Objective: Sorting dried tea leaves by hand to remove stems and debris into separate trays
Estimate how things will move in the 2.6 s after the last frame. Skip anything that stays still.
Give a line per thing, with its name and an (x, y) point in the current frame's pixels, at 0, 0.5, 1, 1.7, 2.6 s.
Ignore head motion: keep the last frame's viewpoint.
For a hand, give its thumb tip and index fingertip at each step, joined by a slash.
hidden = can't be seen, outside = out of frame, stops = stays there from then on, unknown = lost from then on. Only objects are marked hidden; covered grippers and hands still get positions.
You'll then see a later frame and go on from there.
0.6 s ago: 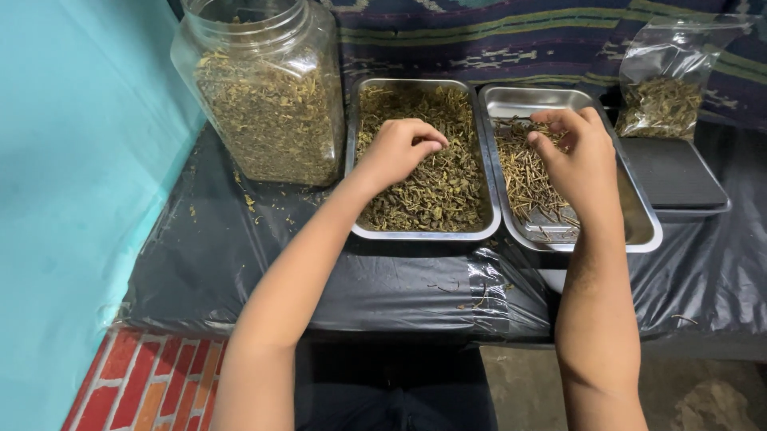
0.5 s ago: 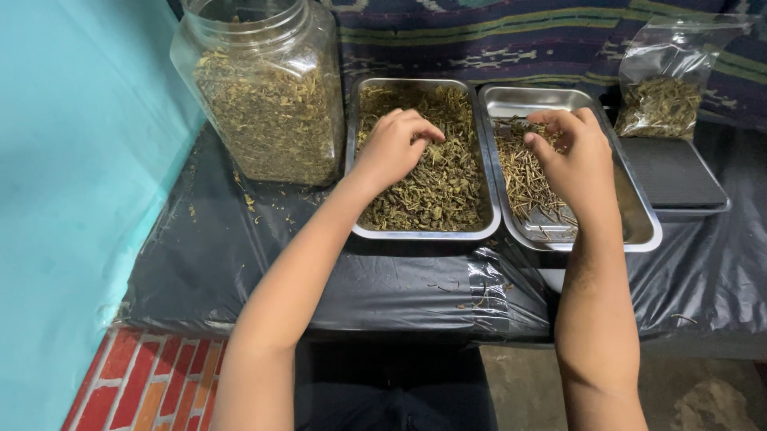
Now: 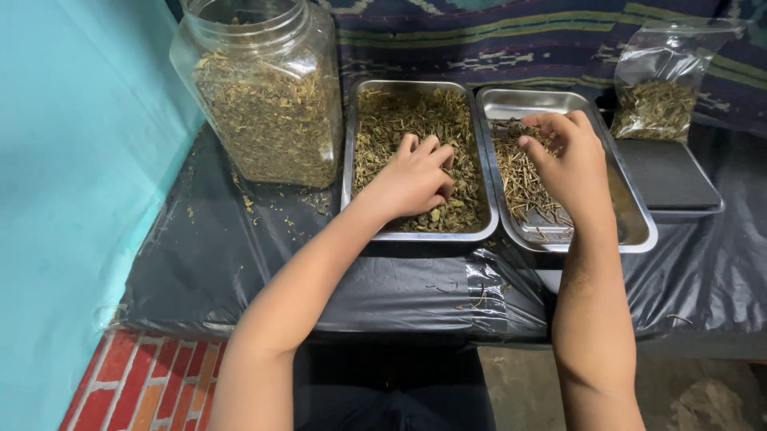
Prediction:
left hand: (442, 203)/(439, 199) (449, 173)/(442, 170) (445, 164)/(439, 165) (464, 149)/(469, 142) (435, 157)/(428, 158)
right hand: (521, 142)/(527, 125) (487, 164)/(485, 150) (497, 156)/(502, 161) (483, 162)/(481, 155) (541, 152)/(528, 117)

